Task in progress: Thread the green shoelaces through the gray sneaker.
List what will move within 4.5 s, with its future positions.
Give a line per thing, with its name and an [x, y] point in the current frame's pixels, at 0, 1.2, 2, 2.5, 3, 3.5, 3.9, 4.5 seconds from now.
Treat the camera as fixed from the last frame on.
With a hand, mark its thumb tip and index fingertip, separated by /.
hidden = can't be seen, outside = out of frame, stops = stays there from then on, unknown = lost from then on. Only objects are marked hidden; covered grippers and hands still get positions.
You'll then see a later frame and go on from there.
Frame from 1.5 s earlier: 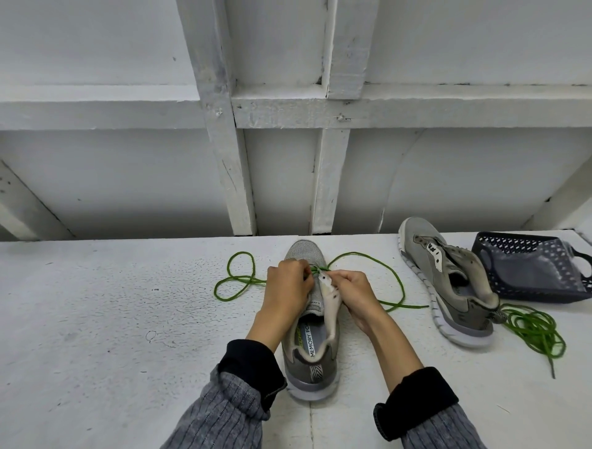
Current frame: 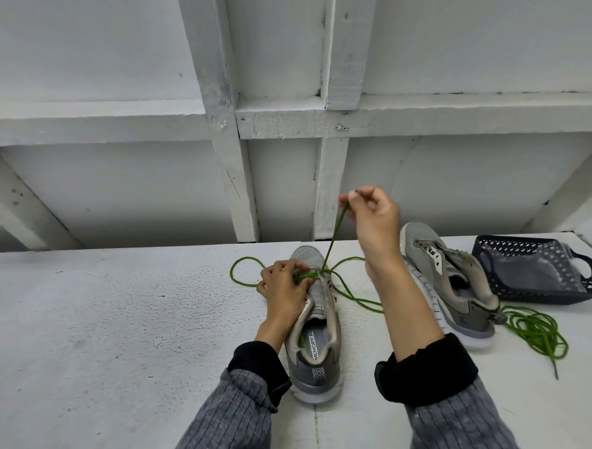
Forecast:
green shoelace: [322, 270] [319, 273] [328, 273] [322, 273] [337, 268] [326, 273] [322, 273] [339, 285]
left hand: [311, 275]/[307, 268] [302, 280]/[303, 272] [303, 277]/[304, 271] [304, 279]/[273, 259] [304, 284]/[268, 265] [306, 285]/[279, 268] [305, 286]/[284, 271] [300, 277]/[287, 269]
right hand: [351, 195]/[350, 196] [329, 271]/[324, 277] [348, 288]/[350, 298] [328, 277]/[324, 276] [397, 221]/[397, 221] [337, 269]/[331, 261] [325, 273]/[322, 279] [344, 303]/[353, 313]

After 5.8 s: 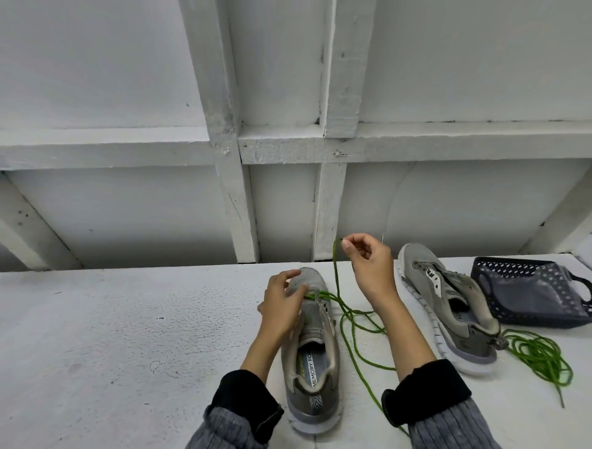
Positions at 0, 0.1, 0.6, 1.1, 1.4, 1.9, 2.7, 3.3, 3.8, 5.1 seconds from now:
green shoelace: [342, 304] [343, 306] [341, 302] [340, 302] [341, 303] [312, 294] [304, 296] stops
left hand: [308, 282]/[303, 272] [322, 269]/[327, 266] [264, 255]/[270, 270] [257, 281]/[263, 283] [274, 273]/[268, 282] [297, 279]/[296, 284] [288, 300]/[287, 308] [289, 300]/[290, 306] [289, 300]/[291, 304] [246, 291]/[249, 294]
right hand: [344, 240]/[342, 242] [341, 242]/[338, 244] [380, 269]/[376, 270] [391, 307]/[386, 307] [373, 300]/[373, 299] [311, 285]/[306, 278] [309, 295]/[308, 297] [303, 301]/[304, 304] [301, 302]/[302, 304] [314, 301]/[320, 309]

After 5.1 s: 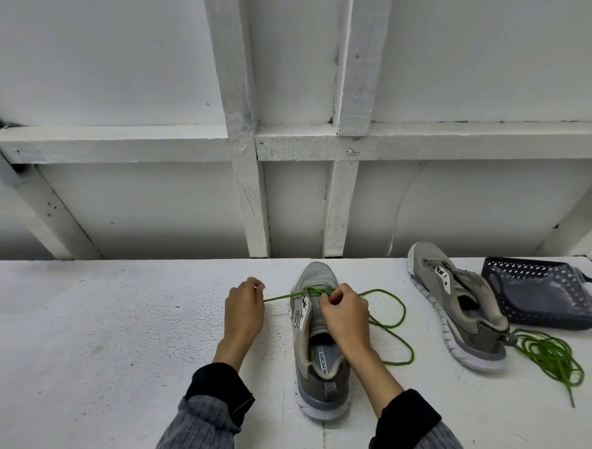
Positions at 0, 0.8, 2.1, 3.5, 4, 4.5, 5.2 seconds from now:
green shoelace: [314, 292] [317, 282] [312, 282] [313, 282] [316, 282] [318, 282] [303, 285]
left hand: [258, 283]/[261, 286] [281, 270]/[285, 276] [242, 260]/[245, 262] [291, 281]/[294, 274] [298, 279]/[299, 287] [293, 277]/[296, 295] [257, 295]/[261, 296]
right hand: [324, 294]/[330, 302] [337, 289]/[333, 288] [336, 289]/[337, 293] [334, 274]/[334, 296] [332, 288]/[329, 284] [345, 287]/[338, 289] [316, 285]/[314, 276]

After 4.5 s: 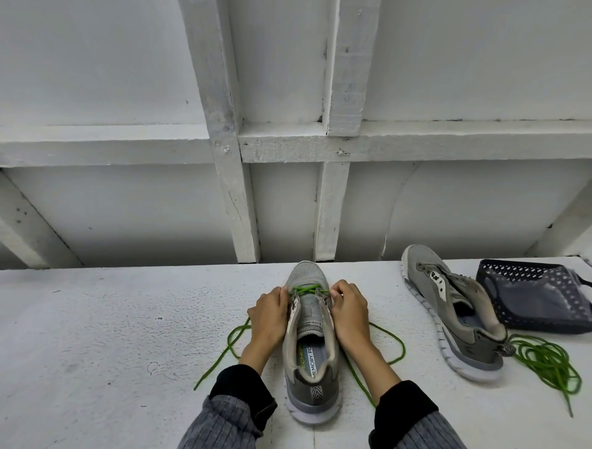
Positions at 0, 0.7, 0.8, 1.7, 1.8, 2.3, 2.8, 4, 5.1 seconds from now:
green shoelace: [308, 290] [293, 293] [289, 295] [297, 291] [295, 293] [295, 293] [303, 291] [326, 288] [324, 292]
left hand: [283, 285]/[285, 304] [244, 305]/[249, 305] [229, 318]/[233, 319] [237, 304]/[242, 291] [221, 307]/[225, 294] [230, 289]/[234, 286] [287, 270]/[293, 275] [327, 294]/[328, 294] [320, 295]/[307, 287]
right hand: [337, 294]/[330, 297] [306, 295]/[304, 284] [308, 301]/[301, 292] [312, 302]/[304, 300] [311, 302]/[304, 300] [312, 303]/[304, 301] [322, 301]/[322, 295] [342, 300]/[335, 300] [337, 250]/[336, 252]

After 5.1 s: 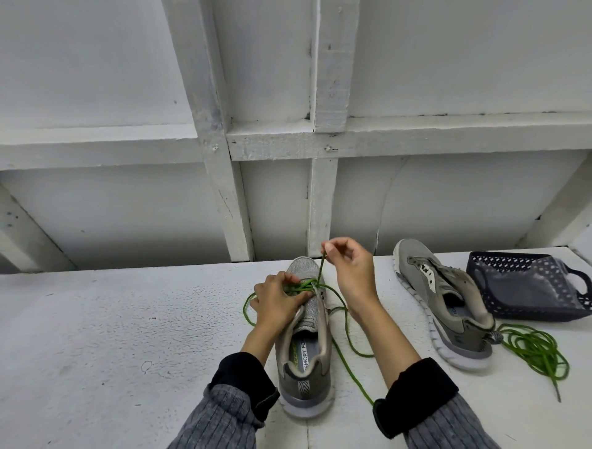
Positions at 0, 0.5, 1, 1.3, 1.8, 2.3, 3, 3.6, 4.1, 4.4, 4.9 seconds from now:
left hand: [312, 290]/[300, 283] [306, 293]/[300, 284] [305, 295]/[288, 275] [303, 295]/[288, 278] [299, 296]/[286, 279] [299, 296]/[280, 279] [298, 296]/[294, 283] [307, 289]/[308, 287] [309, 295]/[304, 296] [306, 296]/[305, 289] [298, 291]/[302, 290]
right hand: [327, 244]/[326, 246] [344, 261]/[337, 262] [334, 270]/[327, 275] [392, 227]/[389, 235] [337, 289]/[336, 286] [344, 263]/[336, 268] [319, 292]/[317, 298] [337, 291]/[331, 291] [322, 291]/[318, 295] [328, 285]/[324, 285] [324, 291]/[320, 295]

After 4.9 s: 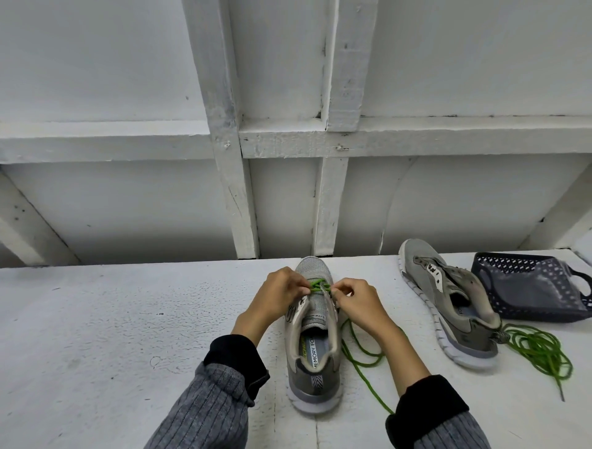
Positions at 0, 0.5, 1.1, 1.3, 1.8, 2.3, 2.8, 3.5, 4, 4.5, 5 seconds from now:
green shoelace: [321, 287] [323, 285] [332, 294] [334, 294] [330, 288] [332, 286] [322, 285] [311, 282] [326, 286] stops
left hand: [306, 289]/[310, 288] [322, 293]/[314, 281] [315, 293]/[306, 279] [313, 294]/[307, 281] [307, 281]/[311, 279] [322, 275]/[324, 272] [262, 245]/[266, 251] [301, 264]/[298, 264] [267, 243]/[266, 266] [295, 265]/[301, 267] [292, 274]/[298, 278]
right hand: [333, 289]/[328, 293] [335, 290]/[333, 297] [355, 292]/[349, 291] [344, 307]/[339, 304] [340, 277]/[338, 270] [335, 265]/[335, 265] [354, 284]/[351, 282] [321, 272]/[312, 268] [405, 271]/[390, 271] [338, 273]/[334, 249] [360, 268]/[349, 273]

